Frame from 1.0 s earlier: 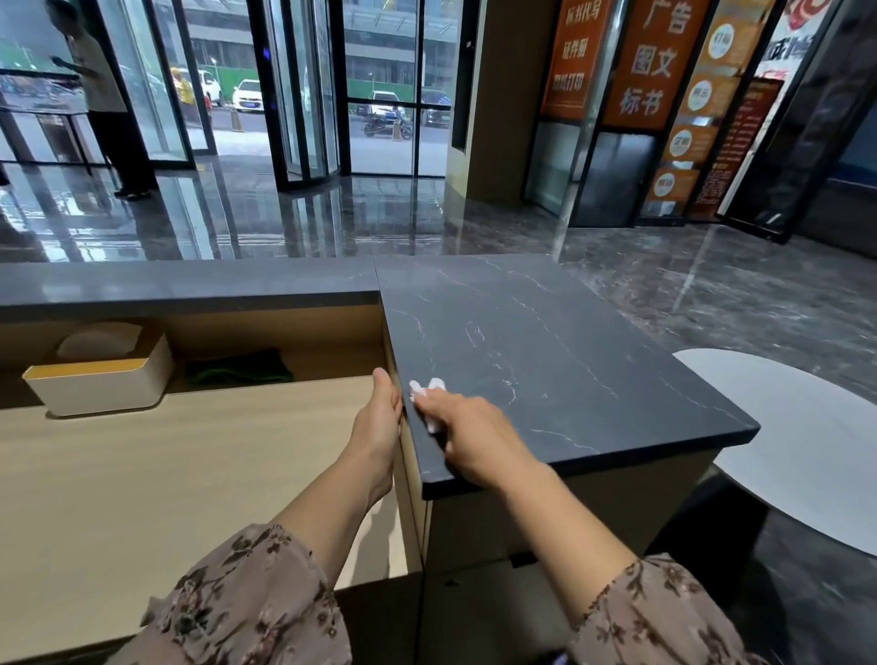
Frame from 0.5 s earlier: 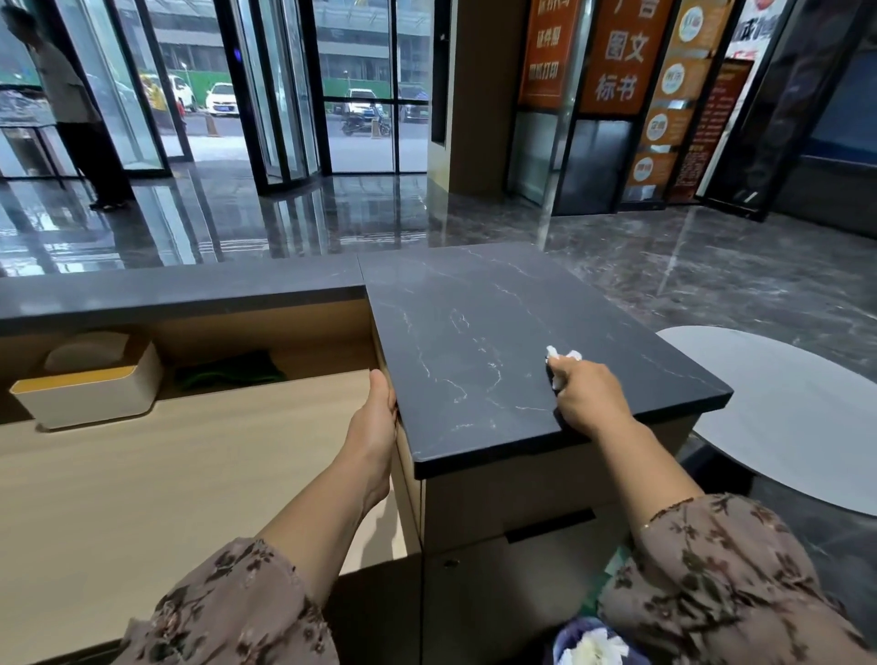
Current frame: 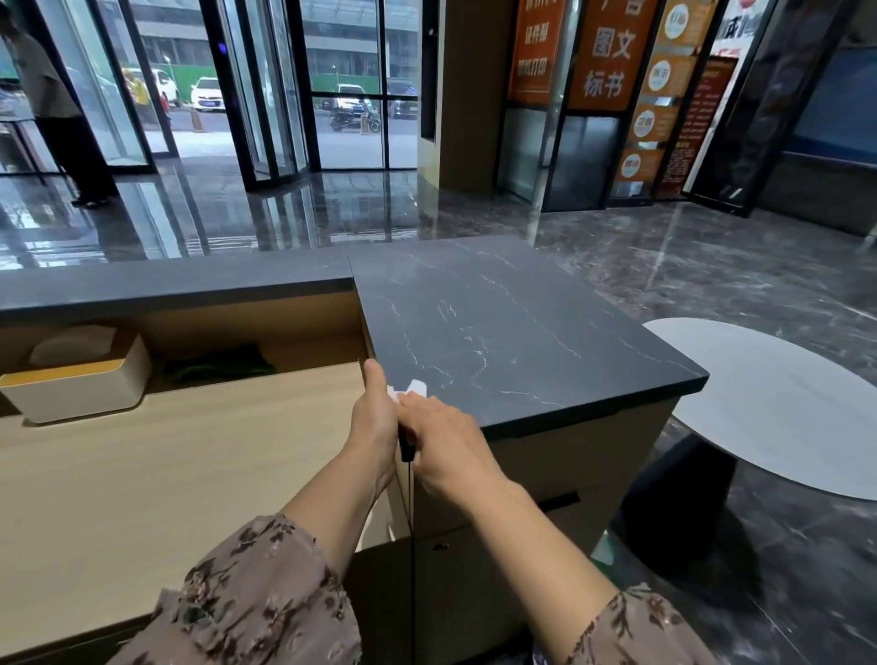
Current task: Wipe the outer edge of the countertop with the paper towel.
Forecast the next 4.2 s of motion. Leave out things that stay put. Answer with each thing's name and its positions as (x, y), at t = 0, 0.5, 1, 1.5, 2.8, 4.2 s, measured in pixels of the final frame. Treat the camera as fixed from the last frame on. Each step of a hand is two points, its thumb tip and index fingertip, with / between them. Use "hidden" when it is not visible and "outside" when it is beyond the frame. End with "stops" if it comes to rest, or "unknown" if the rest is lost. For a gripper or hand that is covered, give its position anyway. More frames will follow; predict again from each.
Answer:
crumpled white paper towel: (410, 392) (586, 370) (426, 397) (583, 388) (436, 431) (374, 316)
left hand: (376, 356)/(414, 377) (384, 363)/(424, 382) (373, 365)/(416, 376) (422, 347)/(416, 368) (362, 357)/(401, 364) (324, 308)/(383, 333)
right hand: (418, 431)/(380, 400) (612, 400)/(572, 358) (429, 432)/(407, 408) (592, 416)/(578, 381) (403, 491)/(414, 441) (355, 334)/(351, 332)

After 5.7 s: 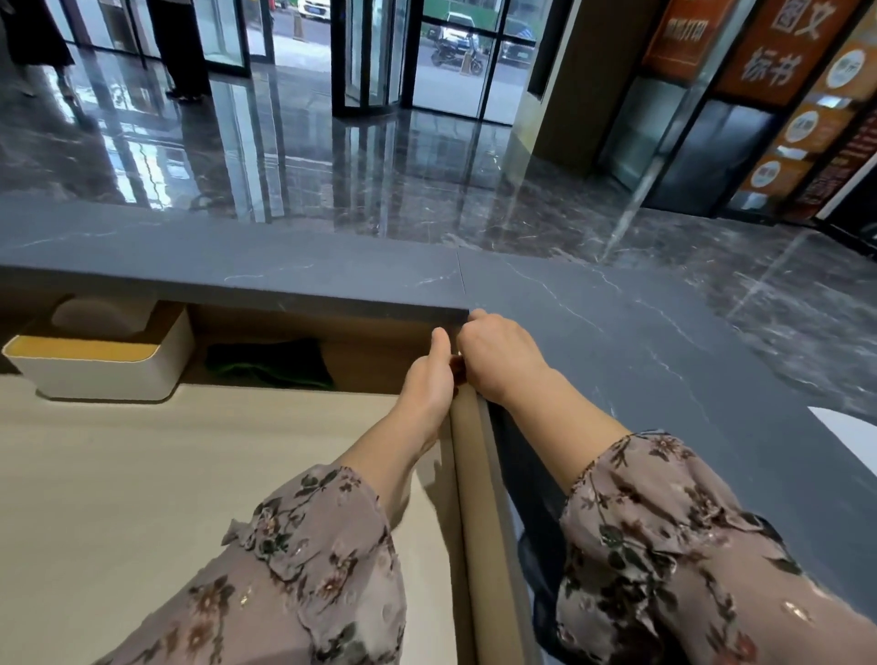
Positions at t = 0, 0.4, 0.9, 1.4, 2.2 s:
crumpled white paper towel: hidden (475, 461) (531, 662) outside outside
left hand: (438, 328)/(476, 360) (444, 425)/(493, 467) (480, 618)/outside outside outside
right hand: (465, 353)/(462, 347) (479, 467)/(479, 460) outside outside outside

